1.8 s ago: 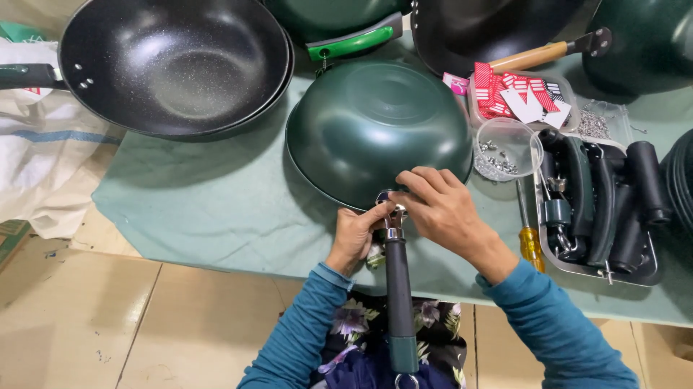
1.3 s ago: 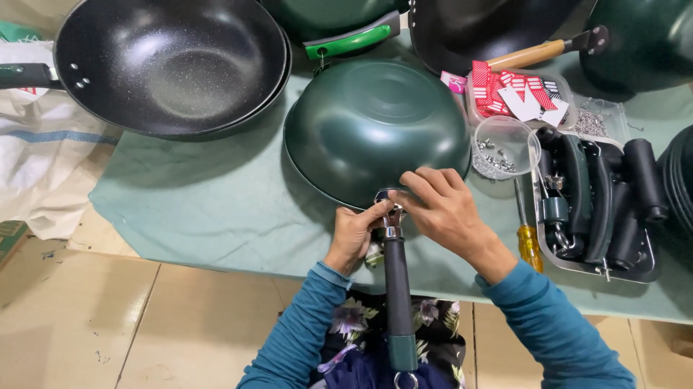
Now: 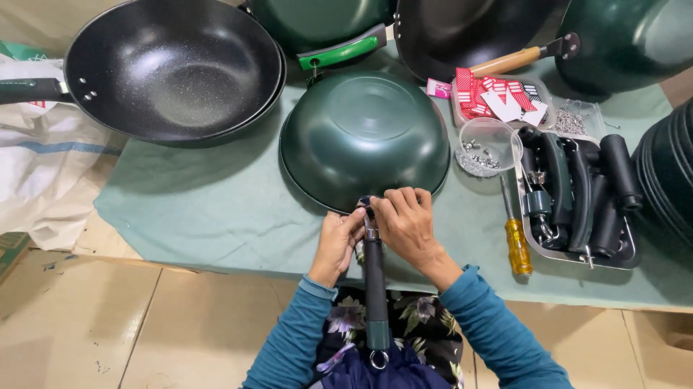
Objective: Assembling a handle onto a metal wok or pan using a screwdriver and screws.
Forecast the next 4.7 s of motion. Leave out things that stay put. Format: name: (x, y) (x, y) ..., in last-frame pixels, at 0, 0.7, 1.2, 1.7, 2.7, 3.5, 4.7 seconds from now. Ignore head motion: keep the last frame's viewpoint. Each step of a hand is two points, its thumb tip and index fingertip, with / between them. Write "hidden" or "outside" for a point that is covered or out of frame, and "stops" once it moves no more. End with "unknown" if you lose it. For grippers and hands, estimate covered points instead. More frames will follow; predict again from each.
left hand: (365, 211)/(358, 204) (346, 209)/(343, 183) (468, 136)/(473, 139) (466, 126)/(460, 126) (466, 122)/(463, 121) (483, 140)/(481, 134) (485, 141)/(483, 133)
right hand: (373, 201)/(377, 204) (390, 192)/(390, 191) (487, 139)/(477, 135) (473, 154)/(478, 151) (477, 137)/(475, 138) (506, 118)/(510, 111) (513, 110)/(517, 106)

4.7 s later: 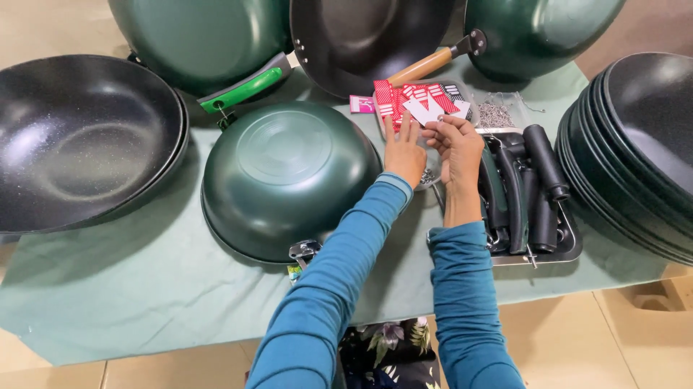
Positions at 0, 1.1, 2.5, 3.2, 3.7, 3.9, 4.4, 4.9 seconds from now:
long black handle with chrome bracket and ring: (326, 355) (326, 355) (316, 355) (329, 357) (331, 359) (329, 363) stops
small silver screw: (441, 119) (413, 121) (362, 255) hidden hidden hidden hidden hidden
left hand: (421, 155)/(419, 146) (412, 128)/(407, 122) (298, 268)/(271, 254) (300, 261)/(275, 256) (298, 257)/(268, 244) (301, 259)/(268, 242) (302, 260)/(269, 240) (300, 258)/(285, 242)
right hand: (438, 123)/(442, 117) (417, 123)/(414, 117) (366, 259)/(362, 246) (350, 262)/(350, 256) (335, 253)/(337, 243) (333, 252)/(337, 238) (330, 255)/(333, 238) (336, 258)/(337, 241)

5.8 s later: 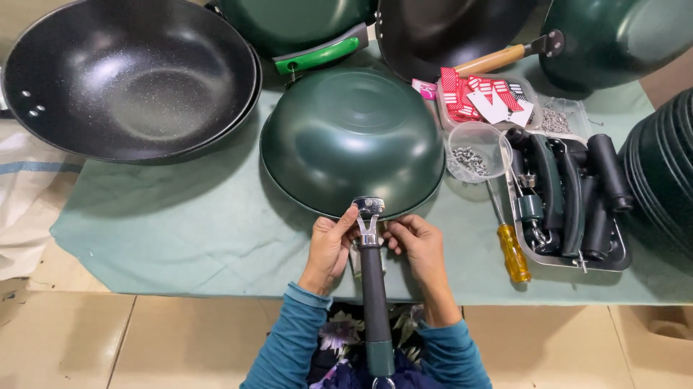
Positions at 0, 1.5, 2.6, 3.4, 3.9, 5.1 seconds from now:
right hand: (392, 224)/(390, 221) (384, 210)/(379, 203) (375, 211)/(385, 209) (379, 221)/(391, 222) (384, 221)/(383, 209) (378, 209)/(381, 208)

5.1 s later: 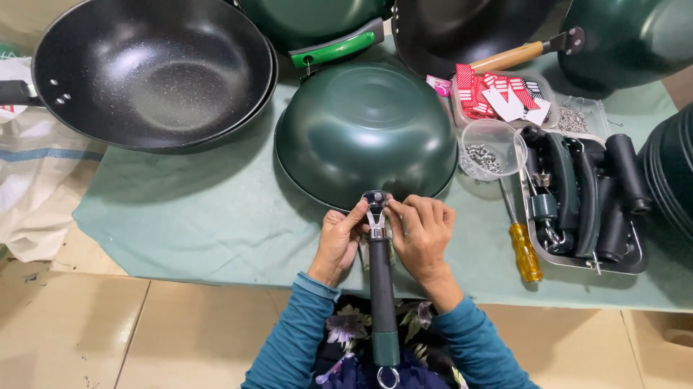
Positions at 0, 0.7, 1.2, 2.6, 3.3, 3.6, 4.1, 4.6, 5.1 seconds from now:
long black handle with chrome bracket and ring: (381, 286) (377, 290) (389, 306) stops
small silver screw: hidden hidden hidden hidden hidden hidden hidden (471, 137) (388, 190)
left hand: (367, 207)/(369, 205) (365, 209)/(363, 200) (352, 231)/(335, 197) (470, 142)/(465, 140) (464, 143)/(461, 140) (463, 143)/(460, 141) (465, 143)/(461, 140) (469, 140)/(473, 139) (387, 192)/(386, 182)
right hand: (389, 205)/(393, 205) (385, 211)/(390, 213) (394, 211)/(397, 210) (468, 163)/(473, 165) (467, 163)/(470, 164) (467, 163)/(474, 163) (469, 158)/(474, 158) (474, 145)/(471, 141) (394, 195)/(389, 189)

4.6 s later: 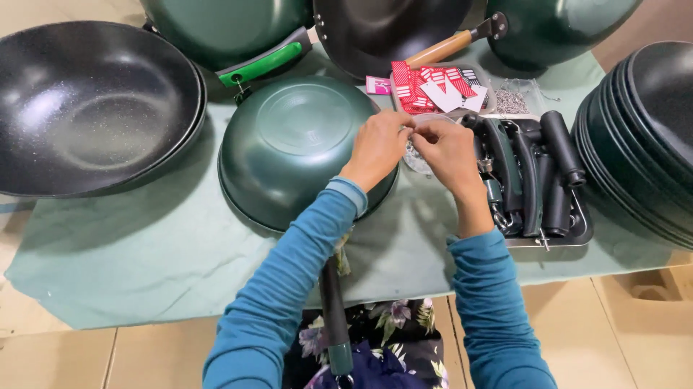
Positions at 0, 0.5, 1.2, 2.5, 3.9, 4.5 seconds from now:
long black handle with chrome bracket and ring: (334, 308) (334, 308) (334, 308) (339, 297) (322, 291) (330, 289)
small silver screw: (410, 130) (332, 194) hidden hidden hidden hidden
left hand: (410, 133)/(414, 131) (332, 196)/(332, 186) (289, 239)/(295, 230) (325, 211)/(310, 223) (321, 201)/(311, 211) (324, 202)/(314, 209)
right hand: (414, 137)/(410, 134) (337, 198)/(331, 193) (337, 230)/(331, 224) (354, 224)/(364, 207) (339, 216)/(343, 211) (350, 204)/(349, 199)

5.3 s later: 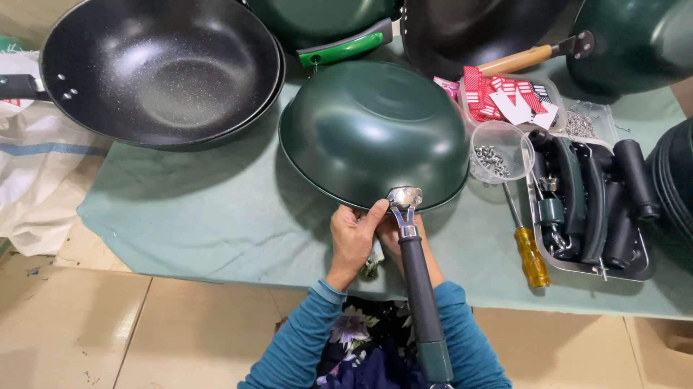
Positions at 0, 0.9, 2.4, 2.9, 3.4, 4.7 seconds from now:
long black handle with chrome bracket and ring: (419, 290) (414, 291) (400, 286) (397, 285) (390, 283) (386, 305)
left hand: (385, 204)/(378, 208) (380, 200)/(376, 218) (363, 196)/(351, 231) (362, 194)/(348, 230) (358, 196)/(341, 228) (328, 191)/(357, 215)
right hand: (384, 211)/(380, 208) (391, 213)/(392, 208) (390, 241)/(383, 231) (393, 235)/(375, 229) (388, 236)/(372, 232) (339, 224)/(344, 224)

